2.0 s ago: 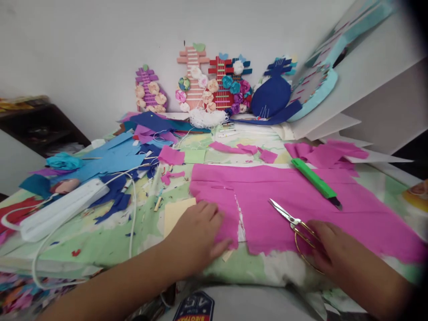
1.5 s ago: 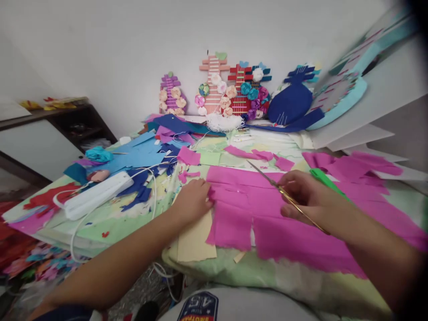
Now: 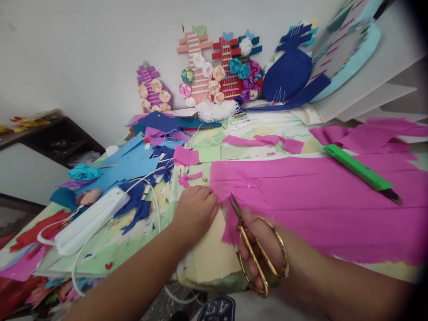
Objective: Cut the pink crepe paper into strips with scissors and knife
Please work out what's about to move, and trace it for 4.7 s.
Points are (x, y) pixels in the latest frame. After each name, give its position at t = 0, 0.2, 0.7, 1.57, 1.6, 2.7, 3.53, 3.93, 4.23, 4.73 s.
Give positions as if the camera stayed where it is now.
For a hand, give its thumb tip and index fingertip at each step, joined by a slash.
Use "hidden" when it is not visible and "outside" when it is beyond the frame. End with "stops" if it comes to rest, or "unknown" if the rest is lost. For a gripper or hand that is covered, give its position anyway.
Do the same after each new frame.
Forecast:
gold-handled scissors: (247, 230) (245, 232) (246, 237) (243, 237) (243, 237) (234, 221) (236, 224) (249, 205) (257, 194) (243, 187)
large pink crepe paper sheet: (314, 207) (312, 207) (313, 207) (306, 208) (306, 207) (300, 204) (298, 201) (300, 201) (312, 211) (316, 210)
left hand: (216, 201)/(215, 201) (217, 202)/(217, 200) (222, 206)/(223, 204) (219, 208)/(221, 206) (219, 208)/(221, 206) (220, 210)/(223, 208) (219, 208)/(222, 206) (216, 202)/(220, 201) (211, 189)/(215, 188) (226, 193)/(220, 178)
right hand: (241, 206)/(237, 247) (239, 211)/(238, 251) (238, 218)/(242, 249) (238, 211)/(237, 263) (238, 211)/(237, 262) (227, 204)/(226, 239) (230, 202)/(228, 240) unknown

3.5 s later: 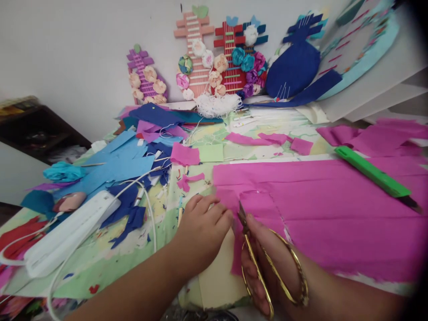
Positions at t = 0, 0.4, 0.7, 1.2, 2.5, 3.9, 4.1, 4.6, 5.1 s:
gold-handled scissors: (251, 241) (262, 215) (269, 201) (251, 192) (257, 183) (250, 189) (251, 189) (252, 189) (239, 192)
large pink crepe paper sheet: (324, 214) (324, 215) (329, 222) (325, 217) (331, 212) (332, 216) (332, 216) (332, 216) (328, 218)
left hand: (227, 218)/(230, 215) (224, 212)/(228, 210) (218, 196)/(222, 194) (235, 200)/(227, 182) (227, 204)/(234, 192) (227, 172)/(225, 174) (225, 172)/(223, 174) stops

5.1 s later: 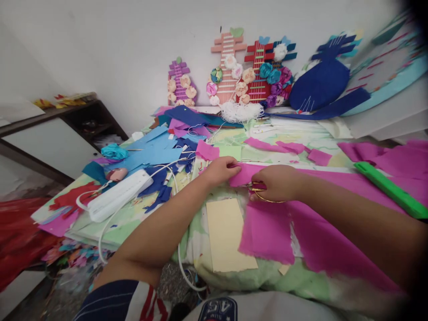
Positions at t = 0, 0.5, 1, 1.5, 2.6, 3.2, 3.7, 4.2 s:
gold-handled scissors: (253, 187) (272, 184) (255, 190) (262, 192) hidden outside (300, 178) (257, 170)
large pink crepe paper sheet: (338, 227) (342, 228) (341, 227) (340, 228) (352, 231) stops
left hand: (240, 168)/(237, 171) (241, 169)/(238, 171) (242, 168)/(238, 171) (239, 166)/(236, 169) (353, 126)/(346, 125) (297, 157)/(295, 158) (305, 286)/(288, 230) (331, 308)/(298, 235)
right hand: (252, 195)/(263, 191) (270, 194)/(279, 190) (251, 200)/(264, 195) (259, 203)/(273, 200) unknown

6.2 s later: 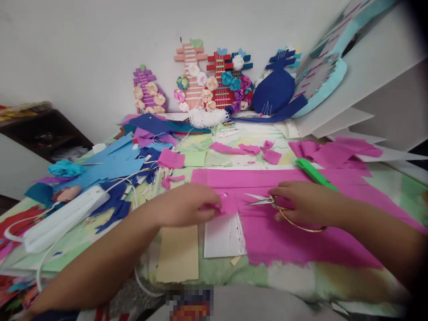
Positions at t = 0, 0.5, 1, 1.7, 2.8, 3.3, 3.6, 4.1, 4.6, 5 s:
gold-handled scissors: (274, 202) (279, 256) (269, 246) (267, 238) (268, 215) (274, 207) (267, 202) (257, 195) (257, 195) (253, 195)
large pink crepe paper sheet: (306, 216) (301, 211) (299, 210) (297, 208) (301, 215) stops
left hand: (216, 209)/(217, 214) (211, 246)/(212, 247) (217, 250)/(213, 252) (217, 243)/(212, 246) (213, 186)/(211, 191) (208, 186)/(205, 191) (207, 190)/(205, 194) (214, 173)/(207, 180) (217, 172)/(214, 177) (217, 172)/(213, 178)
right hand: (276, 214)/(278, 208) (271, 234)/(282, 282) (257, 221)/(271, 272) (260, 217)/(272, 262) (271, 231)/(281, 221) (286, 215)/(287, 211) (274, 212)/(277, 202) (268, 202)/(270, 198) (267, 199)/(266, 195) (267, 199)/(265, 199)

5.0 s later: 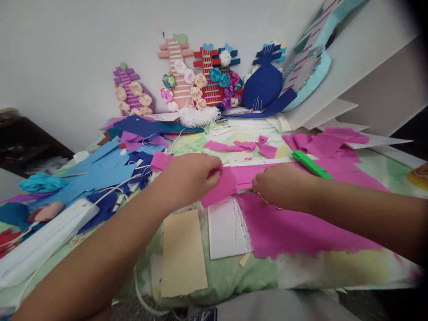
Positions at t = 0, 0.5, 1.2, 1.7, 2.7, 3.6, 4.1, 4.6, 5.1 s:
gold-handled scissors: (255, 192) (275, 185) (250, 188) (242, 186) (243, 186) (238, 186) (235, 187) (237, 188) (242, 188)
large pink crepe paper sheet: (305, 209) (305, 208) (305, 207) (304, 206) (305, 205) (303, 206) (302, 206) (298, 205) (296, 206)
left hand: (219, 172)/(214, 179) (212, 157)/(210, 162) (215, 152)/(215, 155) (216, 151)/(215, 155) (210, 155)/(211, 159) (208, 153)/(210, 157) (209, 150)/(210, 154) (202, 147)/(203, 151) (198, 146)/(199, 151)
right hand: (270, 195)/(268, 195) (280, 197)/(284, 187) (252, 202)/(257, 191) (247, 199)/(253, 188) (246, 198)/(255, 188) (240, 198)/(249, 190) (236, 199)/(245, 191) (239, 199)/(248, 189) (241, 201)/(252, 193)

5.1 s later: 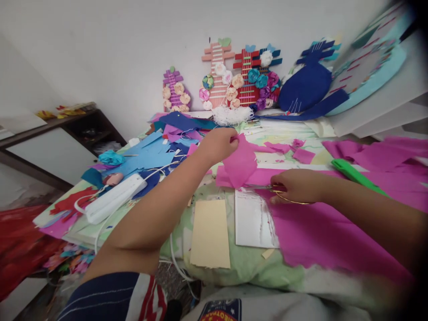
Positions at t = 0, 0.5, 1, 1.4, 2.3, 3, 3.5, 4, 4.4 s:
gold-handled scissors: (273, 188) (264, 188) (266, 188) (258, 189) (259, 193) (322, 165) (329, 181) (309, 156) (377, 136)
large pink crepe paper sheet: (333, 218) (334, 220) (337, 220) (335, 220) (336, 219) (351, 223) stops
small pink crepe paper piece: hidden hidden hidden hidden (234, 173) (265, 138) (267, 183) (291, 177) (377, 151)
left hand: (235, 142)/(234, 147) (235, 145)/(234, 150) (230, 148)/(230, 151) (226, 146)/(224, 151) (226, 147)/(226, 148) (241, 120)/(252, 127) (269, 162)/(275, 166) unknown
right hand: (271, 200)/(283, 194) (262, 202)/(272, 192) (264, 202)/(273, 191) (258, 204)/(264, 191) (262, 204)/(266, 197) (310, 174)/(299, 164) (308, 185)/(310, 182) (292, 161)/(298, 154) (376, 133)/(381, 134)

